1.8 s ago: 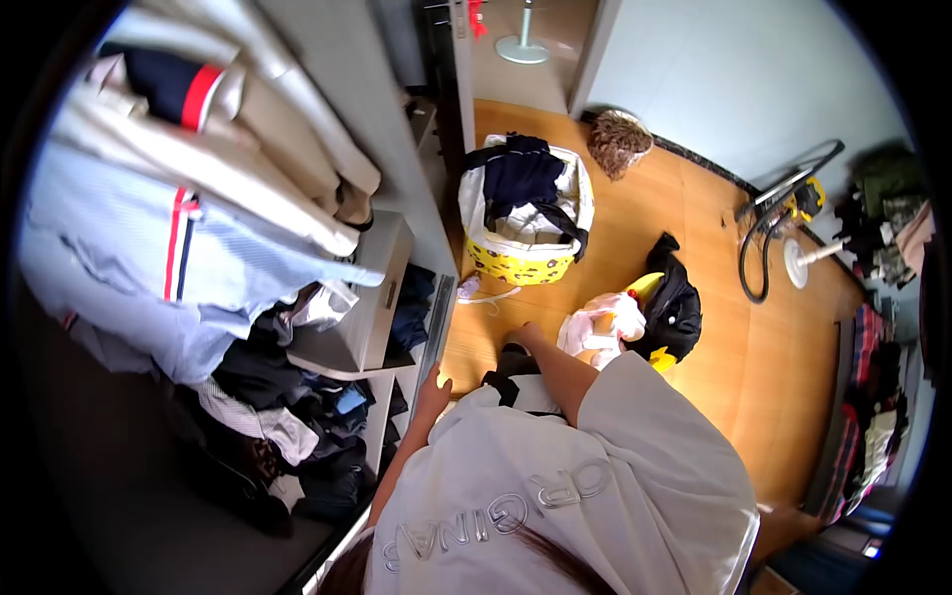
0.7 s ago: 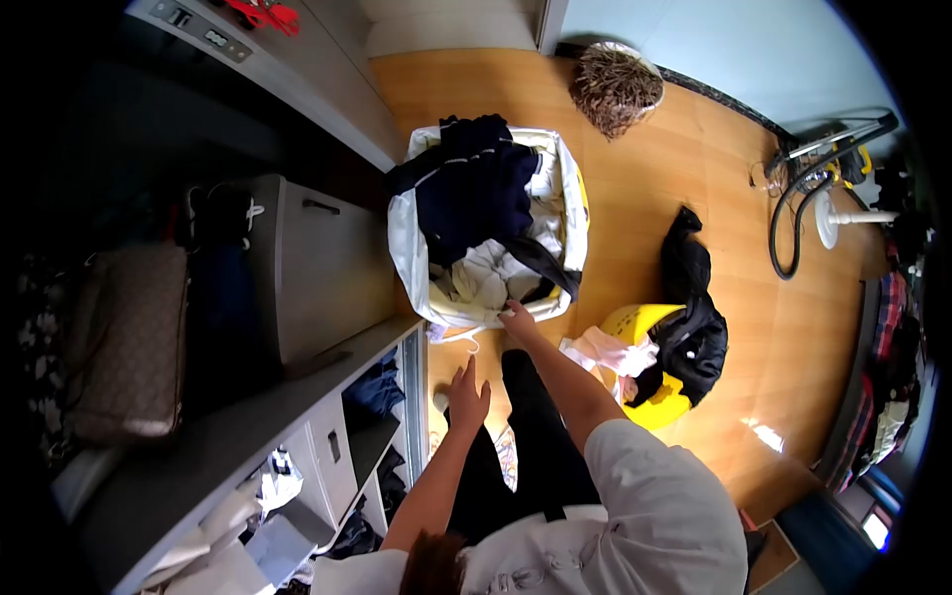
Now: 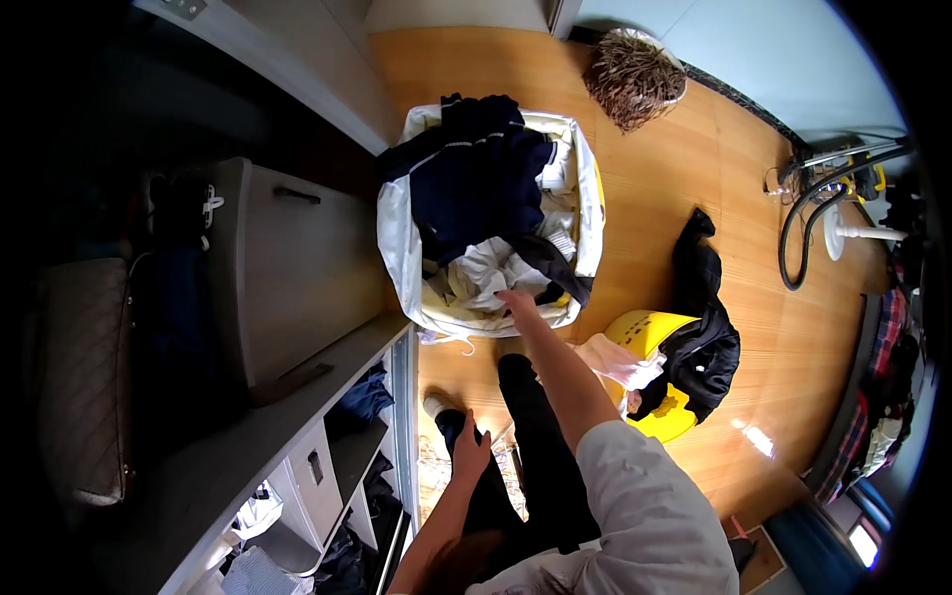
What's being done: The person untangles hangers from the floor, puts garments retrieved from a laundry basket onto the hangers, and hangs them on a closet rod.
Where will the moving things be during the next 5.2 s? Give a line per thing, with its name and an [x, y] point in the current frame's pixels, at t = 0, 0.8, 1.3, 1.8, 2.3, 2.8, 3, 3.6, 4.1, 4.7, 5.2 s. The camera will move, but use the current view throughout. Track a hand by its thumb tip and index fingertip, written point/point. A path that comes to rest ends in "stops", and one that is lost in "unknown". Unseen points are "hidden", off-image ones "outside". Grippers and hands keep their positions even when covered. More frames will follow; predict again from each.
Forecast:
white garment: [491, 274] [512, 427] [463, 455] [446, 536] [430, 572] outside outside outside outside outside outside
left hand: [487, 433]/[469, 411] [491, 468]/[460, 432] [429, 548]/[421, 538] outside outside outside outside outside outside outside outside
right hand: [496, 295]/[499, 294] [563, 513]/[503, 461] [544, 413]/[532, 400] [473, 469]/[441, 456] [464, 562]/[443, 536] outside outside outside outside outside outside

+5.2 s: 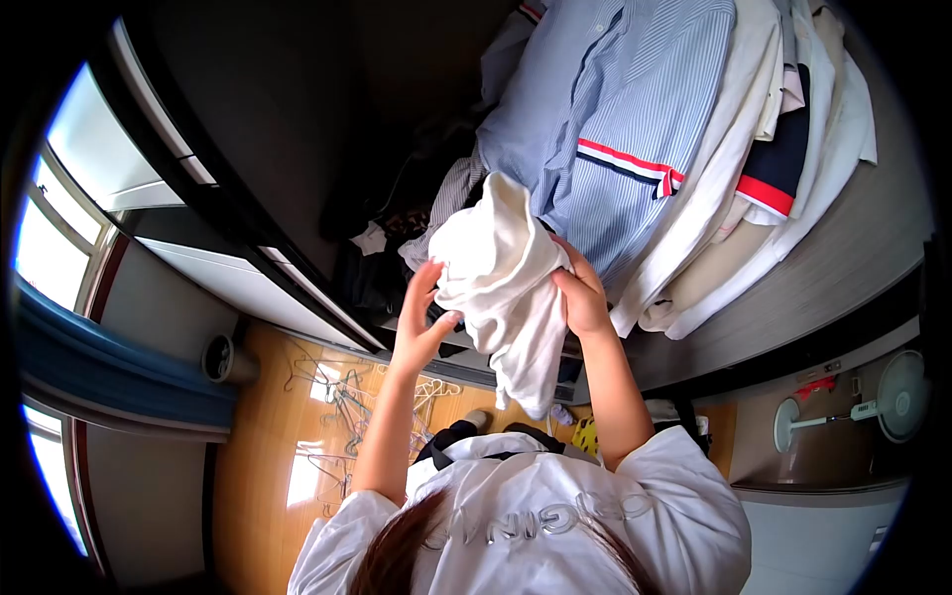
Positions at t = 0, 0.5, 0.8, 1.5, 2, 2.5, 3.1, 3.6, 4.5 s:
white garment: [503, 286] [486, 323] [454, 338] [424, 368] [477, 326] [502, 289] [490, 177] [491, 210] [491, 210]
left hand: [459, 311]/[435, 263] [457, 309]/[460, 306] [436, 309]/[436, 289] [415, 348]/[410, 324] [426, 346]/[425, 337] [433, 222]/[439, 243] [459, 91]/[438, 63] [390, 383]/[361, 368] [435, 493]/[409, 505]
right hand: [550, 274]/[539, 236] [518, 322]/[528, 284] [487, 375]/[506, 316] [451, 344]/[442, 309] [517, 288]/[522, 286] [571, 245]/[569, 233] [526, 82]/[557, 64] [453, 297]/[457, 263] [452, 423]/[428, 407]

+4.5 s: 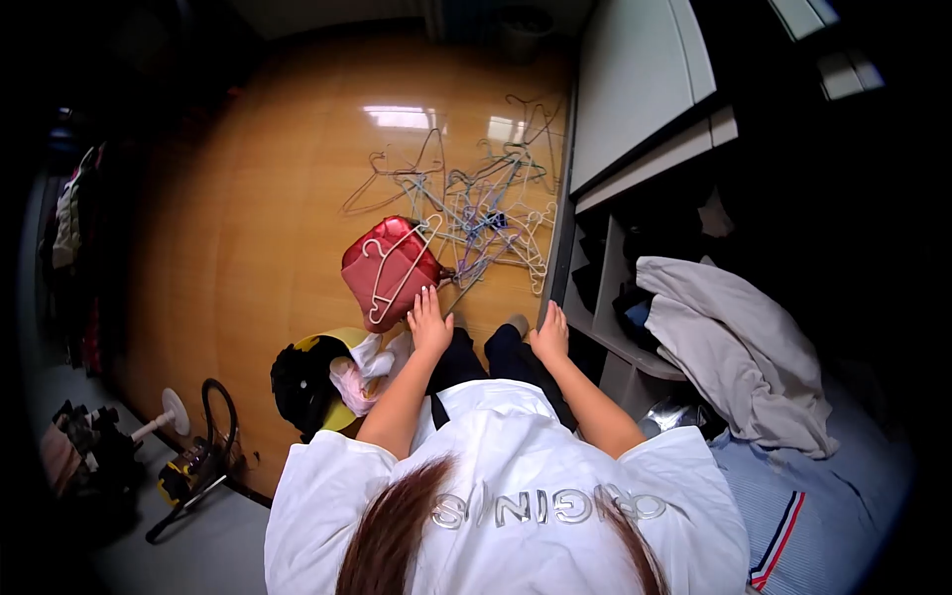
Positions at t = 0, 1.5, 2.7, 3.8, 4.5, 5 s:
white plastic hanger: [396, 268] [428, 252] [488, 242] [470, 249] [478, 232] [473, 244]
white plastic hanger: [521, 241] [521, 241] [521, 241] [529, 232] [535, 210] [510, 203]
left hand: [450, 317]/[431, 288] [400, 234]/[411, 237] [501, 216]/[502, 221] [469, 211]/[472, 215] [464, 213]/[468, 216] [460, 218]/[464, 222]
right hand: [537, 330]/[553, 302] [484, 263]/[477, 260] [504, 220]/[504, 225] [534, 223]/[535, 227] [542, 196]/[538, 198] [513, 198]/[513, 201]

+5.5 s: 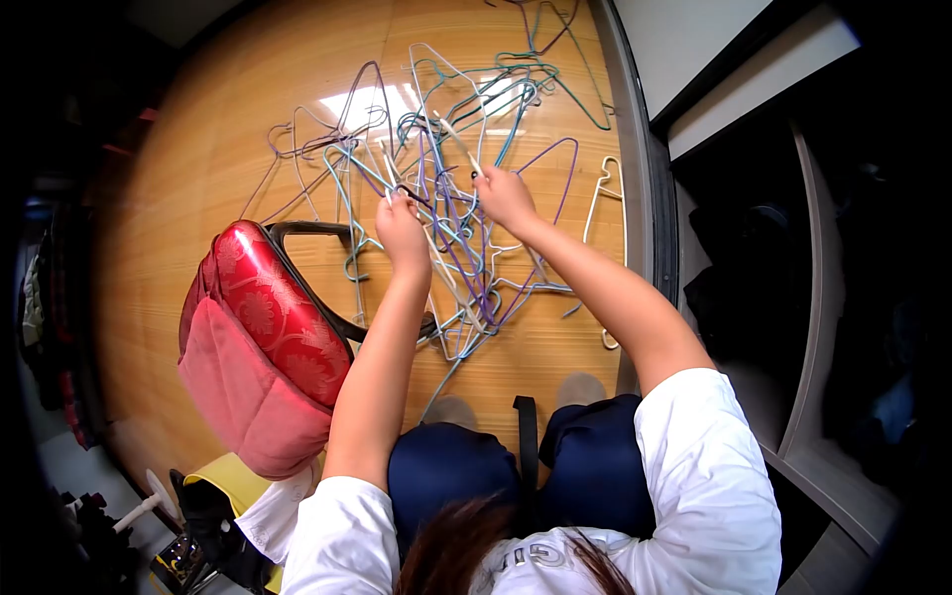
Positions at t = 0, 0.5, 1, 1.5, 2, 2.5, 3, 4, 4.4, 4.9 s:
white plastic hanger: [434, 250] [429, 246] [447, 244] [445, 204] [436, 223] [405, 248] [395, 225] [399, 216] [379, 238] [360, 231]
white plastic hanger: [479, 186] [441, 224] [449, 214] [449, 130] [455, 141] [425, 158] [402, 141] [382, 135] [367, 166] [376, 142]
purple hanger: [451, 238] [462, 260] [468, 248] [472, 203] [463, 222] [431, 238] [423, 224] [417, 208] [396, 243] [377, 227]
purple hanger: [535, 216] [535, 216] [535, 216] [560, 202] [554, 198] [524, 213] [507, 218] [556, 227] [568, 246] [570, 237]
left hand: [394, 192]/[411, 201] [378, 182]/[403, 187] [402, 179]/[419, 197] [333, 168]/[358, 183] [332, 165]/[352, 182] [303, 161]/[323, 180] [283, 167]/[304, 183] [253, 190]/[271, 193] [287, 167]/[307, 181] [237, 190]/[255, 209]
right hand: [479, 177]/[480, 181] [436, 239]/[445, 237] [488, 217]/[481, 200] [517, 175]/[518, 175] [487, 185]/[494, 186] [474, 210]/[457, 181] [465, 204]/[466, 172] [511, 209]/[531, 199] [536, 204]/[555, 206] [526, 172]/[550, 176]

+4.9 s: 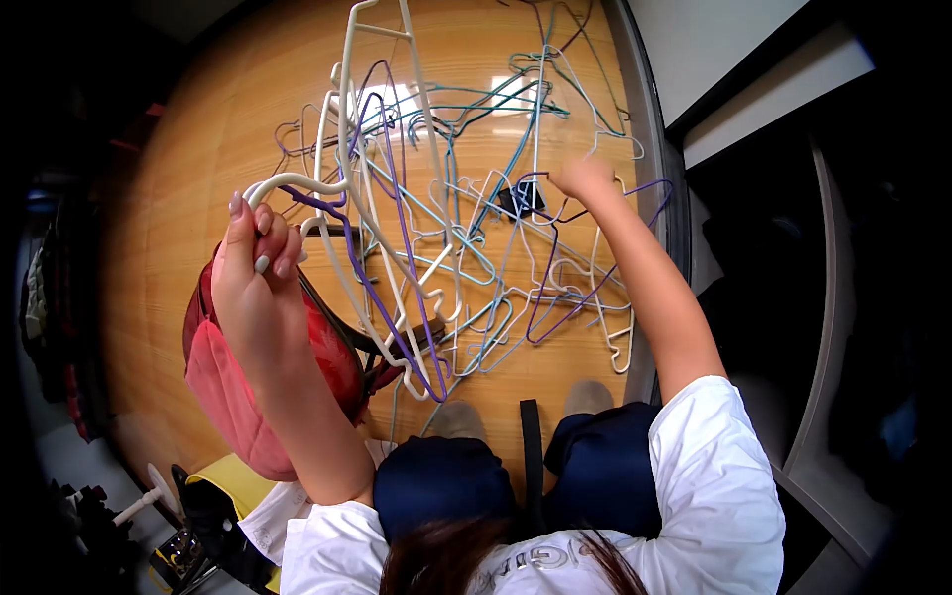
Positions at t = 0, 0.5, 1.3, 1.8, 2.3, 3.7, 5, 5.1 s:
white plastic hanger: [369, 245] [325, 260] hidden hidden hidden hidden hidden hidden
white plastic hanger: [387, 149] [339, 172] hidden hidden hidden hidden hidden hidden
purple hanger: [387, 238] [341, 245] hidden hidden hidden hidden hidden hidden
teal wire hanger: [483, 104] [468, 77] hidden hidden hidden hidden hidden hidden
left hand: [238, 201]/[257, 221] [185, 264]/[215, 291] unknown
right hand: [539, 178]/[563, 182] [474, 100]/[472, 100] unknown

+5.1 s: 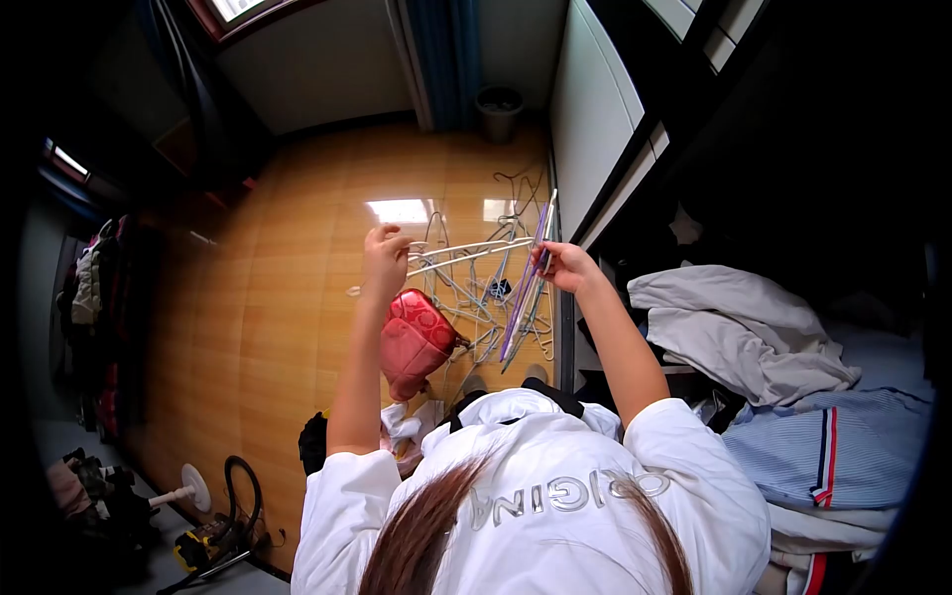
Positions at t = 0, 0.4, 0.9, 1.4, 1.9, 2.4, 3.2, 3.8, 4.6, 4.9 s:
white plastic hanger: [531, 283] [552, 264] [520, 307] [626, 280] [771, 292] [805, 264] [798, 219] [785, 232] stops
white plastic hanger: [439, 259] [395, 243] [491, 305] [591, 305] [730, 302] [767, 271] [771, 207] [756, 219] [769, 319] [767, 351]
purple hanger: [524, 290] [550, 272] [502, 310] [606, 303] [740, 298] [777, 260] [774, 219] hidden hidden hidden
teal wire hanger: [527, 305] [554, 287] [511, 305] [609, 308] [733, 316] [775, 283] hidden hidden hidden hidden
left hand: [403, 247]/[409, 239] [428, 240]/[443, 236] [527, 262]/[542, 249] [591, 278]/[591, 248] [657, 304]/[668, 340] [694, 301]/[691, 302] [760, 205]/[759, 168] [727, 226]/[730, 222] [692, 353]/[716, 347] [689, 356]/[696, 358]
right hand: [546, 242]/[538, 246] [548, 240]/[538, 247] [539, 259]/[527, 265] [639, 282]/[630, 282] [781, 306]/[775, 305] [793, 291]/[786, 286] [805, 257]/[801, 253] [736, 307]/[731, 300] [701, 336]/[720, 338] [700, 377]/[721, 379]

